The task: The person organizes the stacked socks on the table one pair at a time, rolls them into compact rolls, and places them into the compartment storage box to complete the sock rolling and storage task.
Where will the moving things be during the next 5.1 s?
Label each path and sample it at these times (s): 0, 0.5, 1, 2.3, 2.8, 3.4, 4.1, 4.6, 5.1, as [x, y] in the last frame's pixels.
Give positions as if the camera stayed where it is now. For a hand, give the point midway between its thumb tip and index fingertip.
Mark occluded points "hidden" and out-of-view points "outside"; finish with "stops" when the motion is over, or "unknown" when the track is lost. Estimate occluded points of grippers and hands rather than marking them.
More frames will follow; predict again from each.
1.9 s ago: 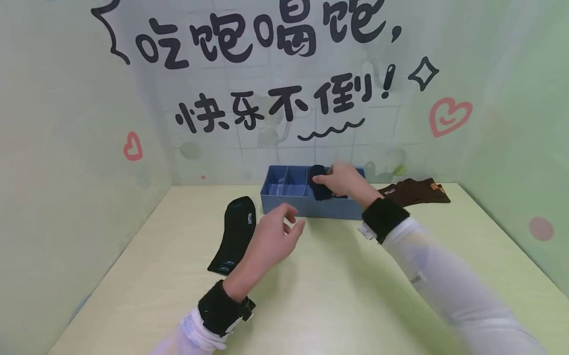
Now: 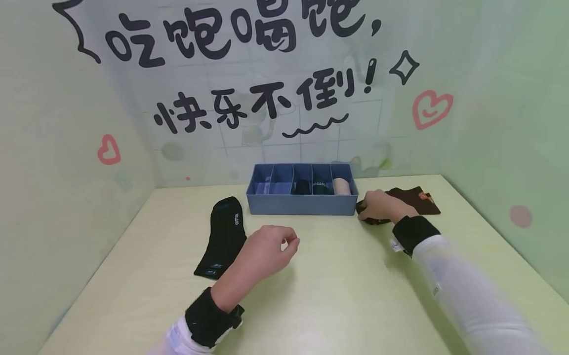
brown pair of socks with orange stripes: [398, 201] [368, 249] [336, 252] [311, 260] [313, 260] [313, 264] [310, 261] [300, 257] [306, 256]
left hand: [293, 242] [310, 268] [293, 266] [292, 274] [295, 276] [295, 287] [301, 299] [292, 288] [296, 290]
right hand: [355, 217] [324, 257] [359, 262] [317, 294] [315, 303] [322, 307] [321, 298] [317, 292] [317, 295]

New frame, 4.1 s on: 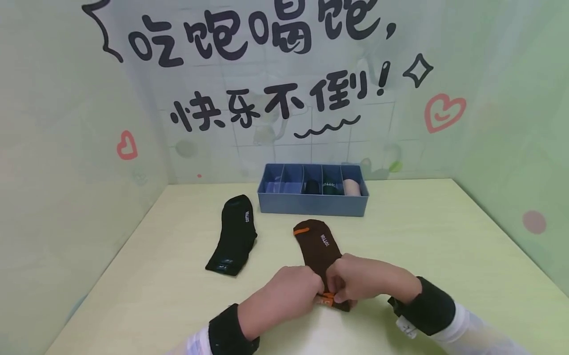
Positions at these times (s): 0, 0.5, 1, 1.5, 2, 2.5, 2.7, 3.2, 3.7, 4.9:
left hand: [311, 297] [303, 285] [306, 288] [305, 291] [305, 294] [311, 302] [312, 303] [308, 296] [310, 293] [305, 290]
right hand: [331, 297] [327, 290] [327, 293] [329, 287] [324, 288] [336, 297] [334, 293] [332, 299] [336, 294] [333, 291]

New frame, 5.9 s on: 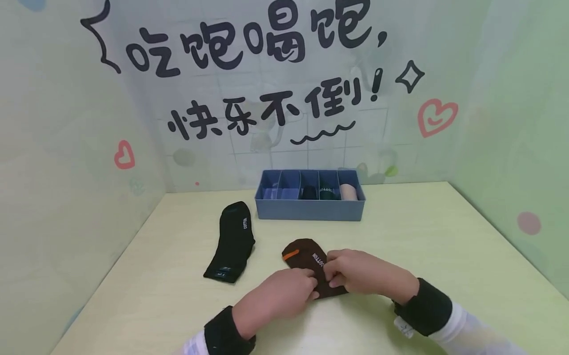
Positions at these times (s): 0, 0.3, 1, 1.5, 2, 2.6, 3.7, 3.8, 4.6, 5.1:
brown pair of socks with orange stripes: [314, 265] [311, 264] [319, 268] [320, 268] [320, 266] [318, 266] [316, 273] [320, 276] [314, 274] [320, 290]
left hand: [308, 292] [306, 290] [311, 291] [312, 285] [311, 286] [310, 281] [309, 284] [309, 286] [303, 281] [312, 288]

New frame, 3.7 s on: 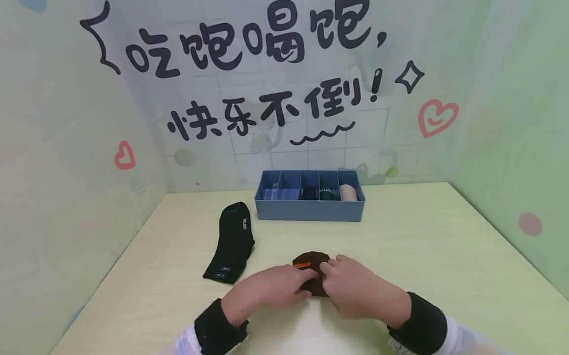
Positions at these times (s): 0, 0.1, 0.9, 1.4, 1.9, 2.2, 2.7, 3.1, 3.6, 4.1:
brown pair of socks with orange stripes: [316, 274] [319, 277] [314, 275] [319, 291] [314, 294] [313, 290] [314, 289] [318, 285] [319, 285] [317, 292]
right hand: [331, 288] [331, 288] [323, 277] [322, 289] [318, 291] [318, 291] [314, 289] [315, 284] [318, 282] [321, 293]

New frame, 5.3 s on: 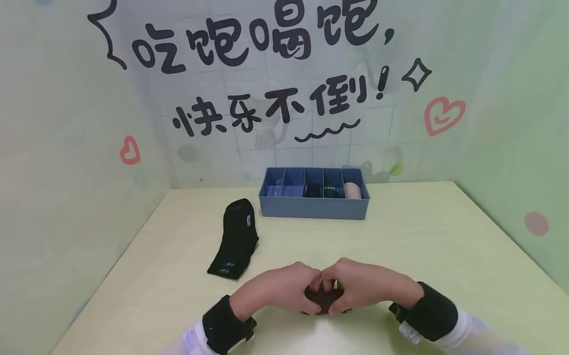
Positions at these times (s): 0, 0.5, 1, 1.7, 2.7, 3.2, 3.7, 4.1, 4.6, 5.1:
brown pair of socks with orange stripes: [324, 298] [314, 268] [295, 183] [298, 175] [298, 191] stops
black pair of socks: [237, 239] [237, 239] [237, 239] [237, 239] [237, 239] [240, 240] [277, 253] [312, 251] [336, 249] [335, 248]
left hand: [311, 297] [302, 271] [287, 194] [293, 176] [272, 218] [244, 279] [290, 293] [317, 291] [325, 289] [324, 289]
right hand: [323, 300] [325, 269] [326, 277] [329, 293] [328, 295] [325, 295] [323, 290] [336, 290] [347, 296] [346, 287]

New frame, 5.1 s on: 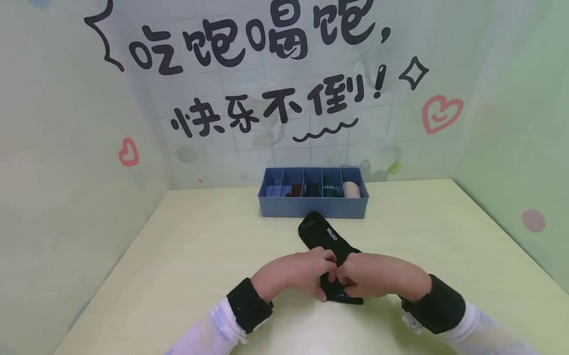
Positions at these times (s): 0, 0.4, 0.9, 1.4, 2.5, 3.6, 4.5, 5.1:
left hand: [322, 289] [322, 288] [320, 294] [314, 286] [324, 283] [311, 276] [314, 286] [317, 282]
right hand: [345, 286] [344, 286] [345, 294] [341, 288] [338, 280] [334, 282] [336, 282] [340, 279]

